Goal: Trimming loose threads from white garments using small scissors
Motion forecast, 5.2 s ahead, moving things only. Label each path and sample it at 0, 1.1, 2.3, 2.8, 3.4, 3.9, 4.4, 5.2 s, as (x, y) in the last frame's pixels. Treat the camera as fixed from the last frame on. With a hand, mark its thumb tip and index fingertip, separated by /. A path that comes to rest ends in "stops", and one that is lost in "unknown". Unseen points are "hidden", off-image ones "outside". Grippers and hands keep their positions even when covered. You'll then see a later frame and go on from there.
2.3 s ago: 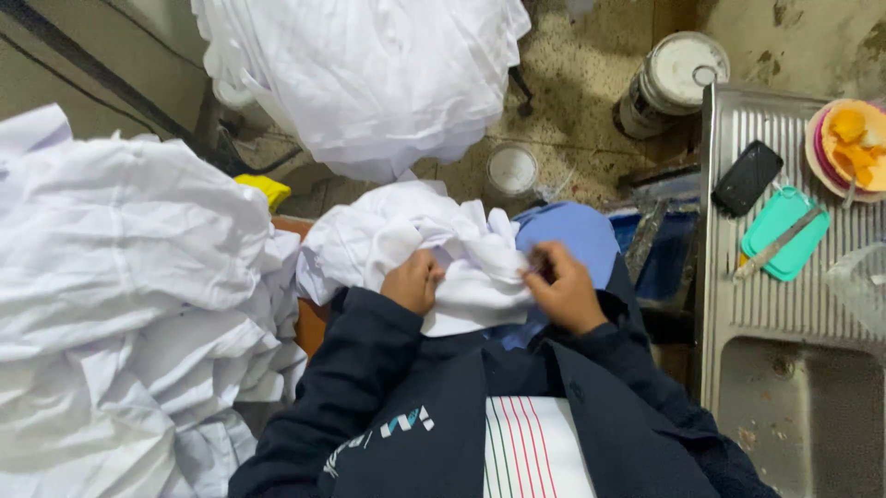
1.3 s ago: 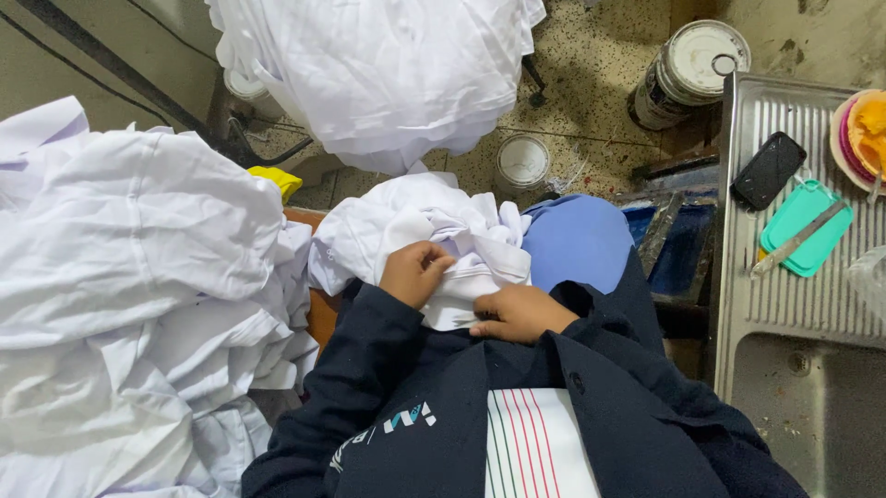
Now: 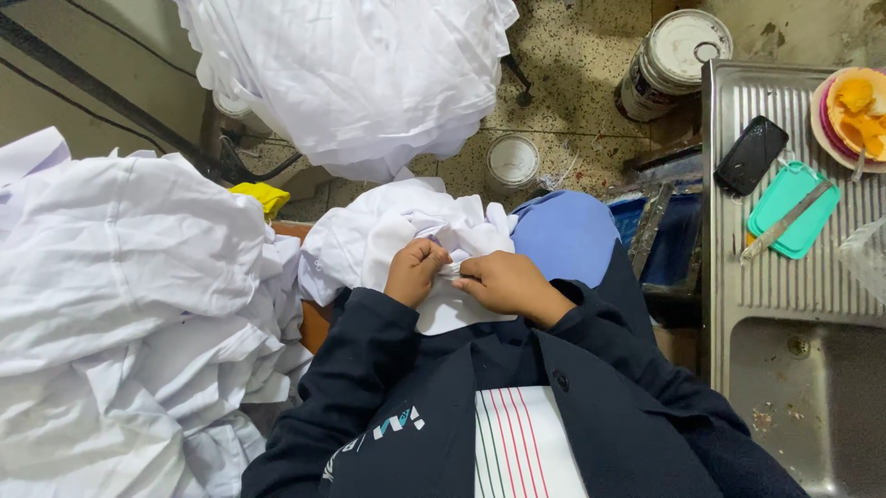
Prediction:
small scissors (thread snips): hidden (543, 252) (525, 278) (527, 277) (520, 295) (510, 295) (515, 290) (531, 275)
left hand: (447, 247)/(448, 258) (511, 271)/(496, 263) (481, 271)/(474, 268) (500, 293)/(495, 290) (501, 299)/(493, 292) (503, 301)/(493, 298) (501, 301)/(494, 300) (392, 257)/(370, 235)
right hand: (458, 281)/(465, 279) (518, 263)/(523, 259) (506, 282)/(504, 277) (511, 280)/(510, 279) (528, 308)/(531, 293) (518, 311)/(526, 296) (517, 305)/(523, 289) (510, 292)/(511, 263)

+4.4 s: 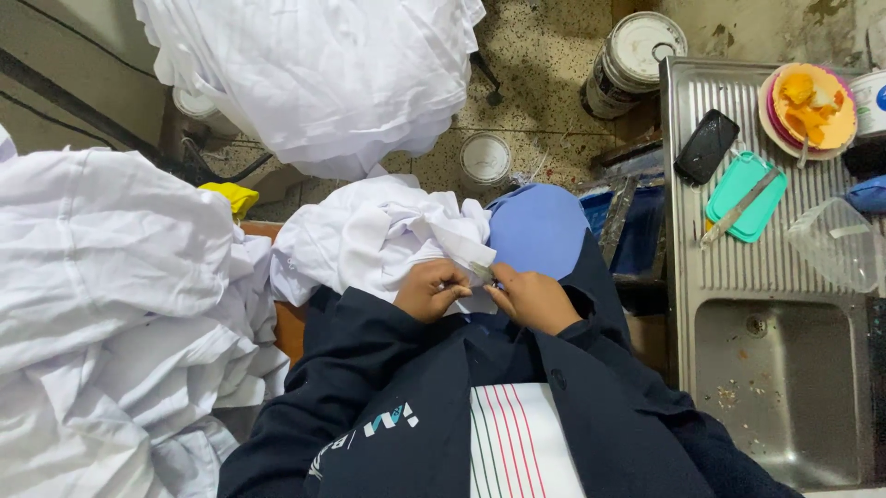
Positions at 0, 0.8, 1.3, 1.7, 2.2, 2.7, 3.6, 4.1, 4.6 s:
white garment: (383, 241) (386, 253) (370, 265) (374, 264) (374, 269) (397, 239) stops
small scissors (thread snips): (489, 278) (504, 263) (491, 280) (479, 295) (465, 300) (455, 328) (448, 299) (447, 311) (440, 328)
left hand: (475, 288)/(468, 288) (365, 252)/(341, 231) (326, 348)/(329, 337) (370, 315)/(373, 290) (350, 277)/(361, 267) (421, 304)/(431, 288) (417, 307)/(426, 290) (418, 307)/(426, 293) (422, 299)/(421, 290)
right hand: (491, 293)/(496, 277) (483, 281)/(484, 253) (471, 295)/(458, 274) (459, 293)/(458, 283) (444, 279)/(446, 269) (453, 313)/(435, 297) (436, 300)/(433, 290) (443, 291)/(445, 297) (440, 304)/(432, 308)

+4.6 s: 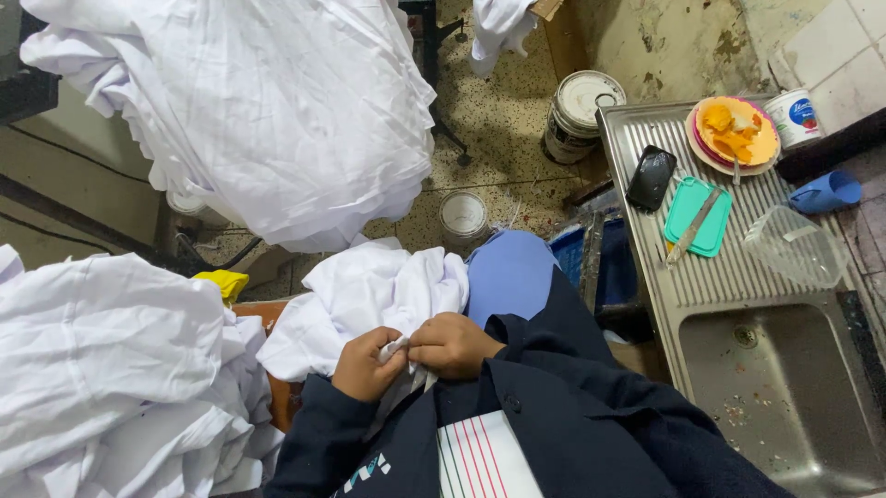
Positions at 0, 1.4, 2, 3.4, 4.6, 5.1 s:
small scissors (thread snips): (419, 372) (425, 357) (426, 349) (422, 336) (419, 344) hidden
left hand: (405, 350)/(404, 341) (406, 361)/(409, 347) (402, 363)/(408, 347) (403, 357)/(409, 331) (410, 357)/(407, 327) (377, 346)/(397, 326)
right hand: (416, 350)/(410, 354) (416, 348)/(414, 345) (413, 352)/(416, 345) (418, 350)/(403, 339) (418, 344)/(409, 336) (436, 295)/(425, 291)

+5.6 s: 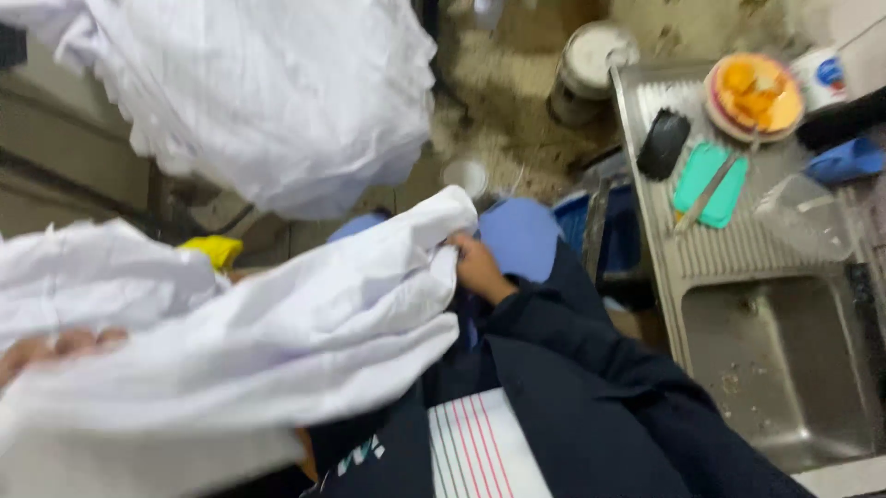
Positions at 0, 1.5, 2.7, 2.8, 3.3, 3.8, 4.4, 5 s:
white garment: (277, 343) (344, 286) (331, 315) (333, 315) (323, 324) (323, 325) (336, 303) (519, 264)
small scissors (thread snips): hidden hidden (465, 261) (468, 258) (452, 283) (455, 283) hidden hidden
right hand: (444, 261)/(444, 247) (428, 302)/(430, 294) (452, 273)/(453, 272) (453, 270)/(454, 270) (442, 296)/(442, 297) (438, 300)/(435, 293) (422, 317)/(417, 306) unknown

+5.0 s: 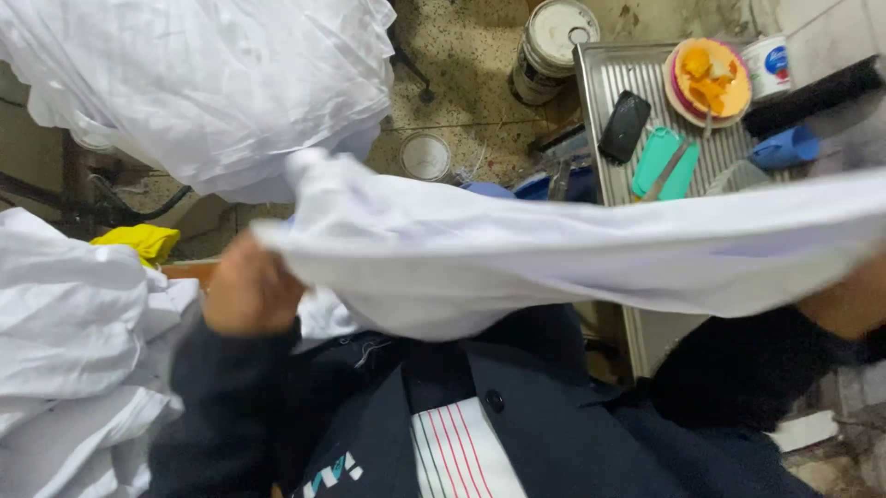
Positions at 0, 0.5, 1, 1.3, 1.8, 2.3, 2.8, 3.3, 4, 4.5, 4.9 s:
white garment: (485, 256) (403, 100) (391, 255) (408, 266) (400, 276) (433, 258) (429, 258) (429, 257) (419, 258) (421, 260) (412, 277)
small scissors (thread snips): hidden hidden (624, 245) (631, 252) (595, 265) (392, 296) (412, 294) (409, 297) (404, 297) (478, 256) (549, 217)

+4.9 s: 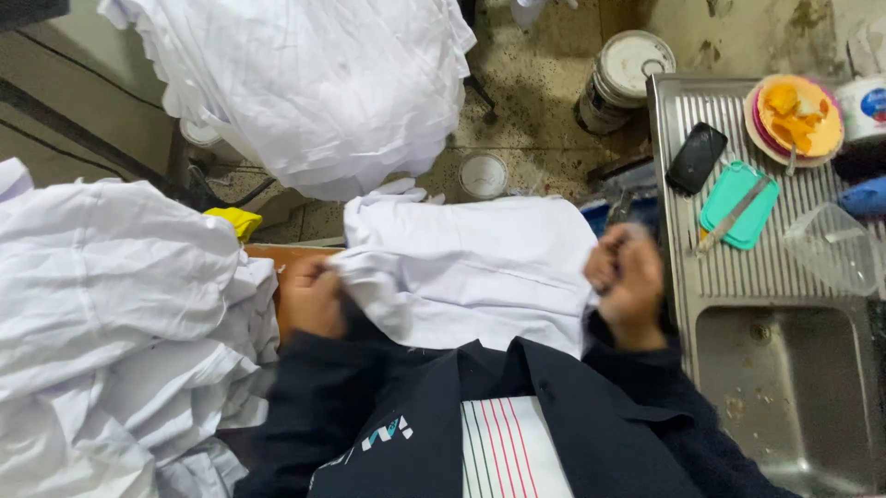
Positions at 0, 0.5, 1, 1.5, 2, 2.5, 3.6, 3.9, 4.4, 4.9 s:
white garment: (471, 270) (482, 266) (479, 251) (493, 242) (507, 263) (478, 257) (465, 250) (467, 249) (464, 248) (460, 246)
small scissors (thread snips): (617, 216) (631, 243) (642, 268) (653, 290) (633, 276) (554, 310) (542, 286) (534, 288) (545, 291) (525, 311)
left hand: (340, 278)/(335, 263) (401, 311)/(402, 252) (572, 298)/(611, 260) (582, 240)/(576, 245) (539, 228)/(519, 197) (470, 293)/(464, 288) (501, 283)/(500, 278) (503, 285)/(497, 273) (506, 292)/(495, 254) (517, 301)/(516, 290)

